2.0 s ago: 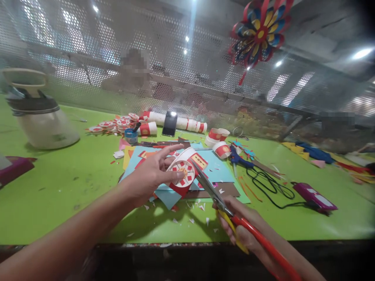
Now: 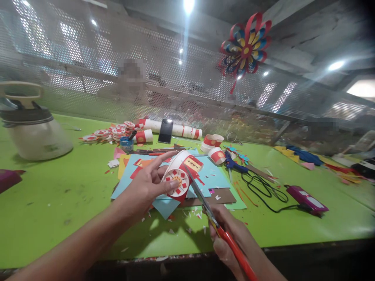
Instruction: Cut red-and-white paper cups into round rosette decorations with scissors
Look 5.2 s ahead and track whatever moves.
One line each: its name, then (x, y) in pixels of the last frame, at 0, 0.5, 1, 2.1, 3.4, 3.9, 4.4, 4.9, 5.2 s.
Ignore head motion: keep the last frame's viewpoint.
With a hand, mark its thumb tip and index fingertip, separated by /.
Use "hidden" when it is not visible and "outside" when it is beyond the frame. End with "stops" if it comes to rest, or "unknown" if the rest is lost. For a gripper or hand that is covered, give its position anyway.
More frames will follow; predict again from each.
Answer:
scissors with red and yellow handles: (214, 222) (209, 221) (211, 224) (217, 233) (238, 244) (245, 249) (254, 253) (255, 253) (258, 255)
red-and-white paper cup rosette: (178, 180) (178, 177) (179, 179) (180, 184) (187, 197) (188, 201) (192, 207) (197, 206) (197, 207)
left hand: (183, 180)/(176, 152) (184, 176)/(171, 151) (186, 178)/(172, 152) (185, 184)/(178, 155) (192, 201)/(190, 159) (196, 207)/(196, 161) (203, 211)/(207, 165) (208, 214)/(207, 163) (210, 215)/(207, 163)
right hand: (212, 240)/(203, 223) (209, 240)/(197, 219) (206, 240)/(197, 217) (209, 248)/(207, 236) (236, 263)/(220, 245) (243, 272)/(232, 254) outside/(241, 257) outside/(244, 259) outside/(251, 272)

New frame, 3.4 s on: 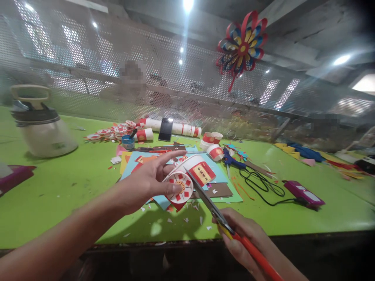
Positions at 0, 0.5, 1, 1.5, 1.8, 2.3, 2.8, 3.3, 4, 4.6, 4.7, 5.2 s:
scissors with red and yellow handles: (227, 227) (234, 232) (242, 234) (243, 236) (245, 236) (241, 236) (240, 236) (238, 233) (244, 234) (251, 232) (254, 234) (261, 237)
red-and-white paper cup rosette: (181, 186) (182, 189) (184, 193) (189, 192) (189, 192) (187, 191) (187, 190) (187, 191) (187, 193) (193, 198) (195, 199) (194, 207)
left hand: (185, 188)/(185, 153) (188, 192)/(191, 154) (193, 194)/(200, 157) (197, 197)/(200, 155) (198, 197)/(200, 156) (195, 196)/(197, 156) (193, 194)/(193, 155) (194, 193)/(193, 156) (195, 196)/(198, 155) (204, 203)/(210, 164) (203, 205)/(211, 166) (204, 215)/(215, 172)
right hand: (224, 241)/(212, 229) (230, 250)/(222, 237) (242, 257)/(231, 239) (243, 263)/(234, 241) (251, 263)/(239, 252) (251, 265)/(231, 247) (244, 260)/(228, 243) (236, 264)/(229, 238) (239, 257)/(236, 245) (252, 257)/(243, 243) (254, 259)/(244, 244) (264, 266)/(248, 230)

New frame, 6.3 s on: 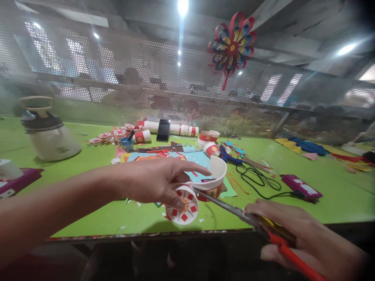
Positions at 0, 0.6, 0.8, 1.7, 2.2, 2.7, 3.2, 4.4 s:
scissors with red and yellow handles: (258, 225) (259, 226) (254, 223) (204, 178) (204, 183) (201, 185) (199, 187) (192, 156)
red-and-white paper cup rosette: (183, 204) (185, 204) (182, 197) (168, 162) (164, 163) (166, 168) stops
left hand: (200, 214)/(211, 175) (199, 217)/(211, 177) (190, 205)/(208, 174) (169, 164)/(171, 157) (166, 165)/(174, 155) (167, 170)/(168, 166) (162, 174)/(167, 172) (168, 173)/(167, 173)
right hand: (265, 247)/(247, 214) (267, 250)/(245, 220) (257, 243)/(239, 219) (196, 180)/(201, 187) (202, 185)/(204, 196) (196, 189)/(194, 194) (195, 194)/(197, 196) (188, 163)/(185, 164)

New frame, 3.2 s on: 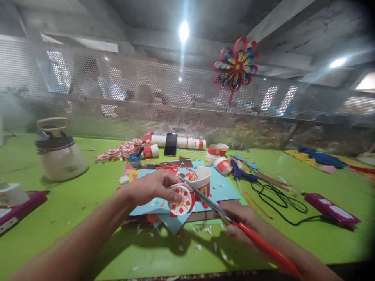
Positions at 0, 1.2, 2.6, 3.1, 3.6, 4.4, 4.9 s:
scissors with red and yellow handles: (224, 216) (209, 175) (203, 178) (199, 196) (199, 196) (197, 196) (199, 199)
red-and-white paper cup rosette: (182, 199) (180, 194) (175, 181) (168, 177) (168, 179) (169, 183) (168, 185)
left hand: (182, 202)/(187, 198) (186, 198)/(183, 197) (177, 174)/(174, 172) (173, 171)/(170, 167) (173, 172)/(170, 169) (176, 179)/(172, 174) (175, 179)/(172, 176)
right hand: (223, 228)/(221, 227) (205, 184)/(202, 185) (195, 185)/(195, 181) (196, 206)/(190, 196) (196, 203)/(192, 202) stops

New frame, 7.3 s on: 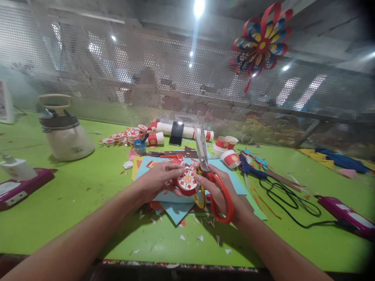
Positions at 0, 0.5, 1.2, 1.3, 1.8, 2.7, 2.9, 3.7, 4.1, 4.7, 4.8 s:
scissors with red and yellow handles: (206, 171) (209, 170) (211, 175) (211, 176) (215, 178) (213, 174) (211, 171) (208, 172) stops
red-and-white paper cup rosette: (187, 180) (189, 177) (187, 175) (188, 174) (187, 175) (187, 175) (183, 170) stops
left hand: (190, 172)/(193, 172) (187, 171)/(186, 165) (194, 173)/(194, 174) (193, 174)/(194, 173) (194, 176)/(194, 173) (192, 171)/(193, 168) (187, 167)/(188, 164) stops
right hand: (196, 175)/(195, 171) (198, 173)/(198, 168) (196, 179)/(198, 168) (197, 180)/(198, 169) (198, 183)/(199, 168) (200, 181)/(201, 166) (199, 177)/(198, 166) (194, 179)/(195, 167) (195, 178)/(195, 167) (195, 176)/(194, 166) (196, 173)/(194, 166)

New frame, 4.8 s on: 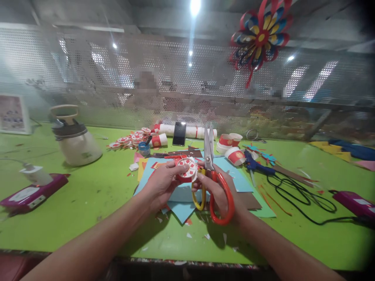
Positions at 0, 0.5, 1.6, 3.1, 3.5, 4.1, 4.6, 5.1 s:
scissors with red and yellow handles: (210, 171) (209, 171) (203, 183) (203, 184) (203, 184) (208, 188) (208, 190) (211, 195)
red-and-white paper cup rosette: (186, 168) (189, 174) (176, 158) (175, 160) (173, 161) (174, 165) (176, 167) (176, 171)
left hand: (192, 167)/(191, 166) (194, 171)/(194, 169) (181, 155)/(182, 151) (181, 157)/(182, 151) (179, 158)/(181, 152) (178, 165)/(183, 157) (180, 167)/(186, 159) (182, 171)/(186, 166)
right hand: (199, 171)/(197, 165) (196, 173)/(198, 169) (195, 193)/(195, 190) (194, 190)/(192, 187) (195, 191)/(194, 189) (200, 195)/(205, 201) (201, 197)/(203, 200) (203, 200)/(201, 200)

